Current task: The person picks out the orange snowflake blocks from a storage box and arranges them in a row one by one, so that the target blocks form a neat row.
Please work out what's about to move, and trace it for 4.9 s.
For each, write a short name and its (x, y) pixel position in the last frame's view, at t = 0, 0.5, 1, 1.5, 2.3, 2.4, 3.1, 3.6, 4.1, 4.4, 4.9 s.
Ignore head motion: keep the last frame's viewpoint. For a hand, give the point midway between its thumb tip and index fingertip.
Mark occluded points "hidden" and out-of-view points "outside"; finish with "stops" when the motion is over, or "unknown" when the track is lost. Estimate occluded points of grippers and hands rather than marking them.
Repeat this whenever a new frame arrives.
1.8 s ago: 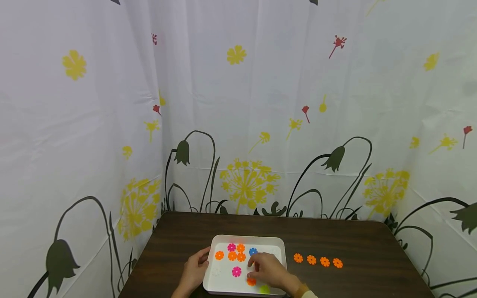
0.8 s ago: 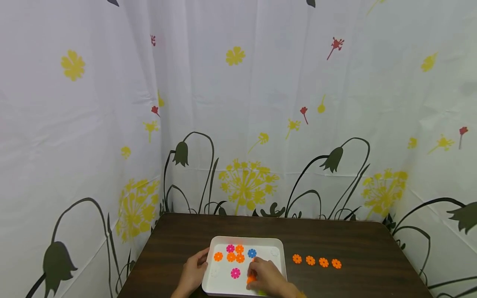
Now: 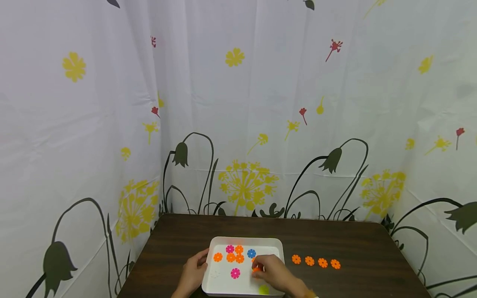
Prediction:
orange snowflake block: (256, 270) (275, 258) (289, 254) (304, 254) (326, 256) (328, 257) (342, 258) (349, 260) (349, 262) stops
right hand: (243, 270) (262, 258) (274, 253) (290, 252) (312, 254) (313, 254) (327, 255) (334, 256) (333, 258) (333, 258) (333, 253)

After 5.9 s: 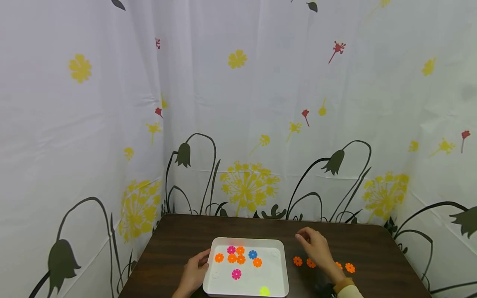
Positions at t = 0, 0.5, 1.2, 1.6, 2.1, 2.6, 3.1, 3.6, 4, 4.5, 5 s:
orange snowflake block: (257, 262) (257, 262) (257, 262) (257, 262) (257, 262) (257, 262) (257, 260) (261, 249) (275, 247) (294, 253) (300, 265)
right hand: (286, 233) (272, 236) (258, 236) (250, 243) (247, 255) (247, 260) (245, 259) (246, 251) (261, 247) (280, 253) (287, 264)

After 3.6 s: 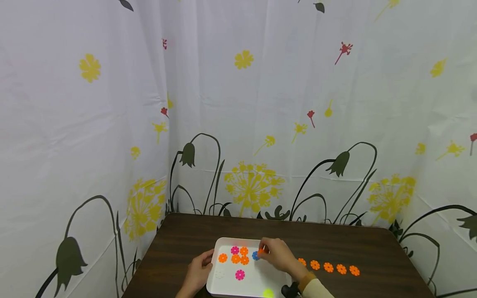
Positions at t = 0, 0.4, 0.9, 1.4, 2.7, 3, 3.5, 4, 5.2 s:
orange snowflake block: (265, 250) (279, 248) (298, 255) (304, 267) (302, 278) stops
right hand: (250, 252) (265, 247) (284, 254) (291, 265) (291, 269) (289, 259) (275, 249) (262, 245) (239, 247)

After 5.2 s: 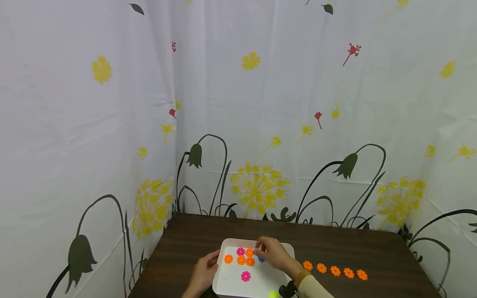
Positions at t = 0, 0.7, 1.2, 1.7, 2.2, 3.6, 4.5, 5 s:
orange snowflake block: (250, 262) (250, 262) (251, 263) (251, 261) (265, 254) (320, 269) (324, 279) (325, 281)
right hand: (245, 248) (239, 259) (240, 261) (239, 261) (252, 254) (304, 267) (309, 277) (310, 279)

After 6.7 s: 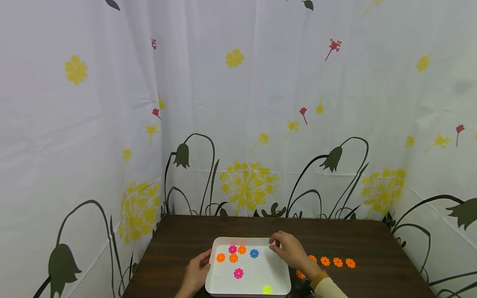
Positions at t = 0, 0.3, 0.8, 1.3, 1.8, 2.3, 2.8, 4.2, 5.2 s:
orange snowflake block: (242, 249) (242, 249) (242, 249) (242, 249) (242, 249) (242, 249) (243, 250) (255, 239) (292, 242)
right hand: (261, 243) (254, 243) (242, 244) (235, 246) (231, 247) (230, 249) (232, 251) (242, 239) (277, 242)

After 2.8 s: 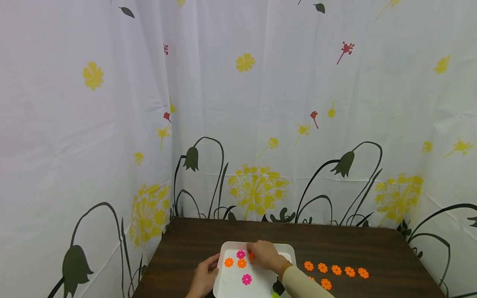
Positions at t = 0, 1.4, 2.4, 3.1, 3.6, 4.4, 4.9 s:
orange snowflake block: (252, 256) (264, 244) (302, 249) (327, 258) (338, 269) (342, 281) (341, 282)
right hand: (240, 256) (251, 244) (286, 248) (310, 257) (321, 267) (323, 279) (323, 278)

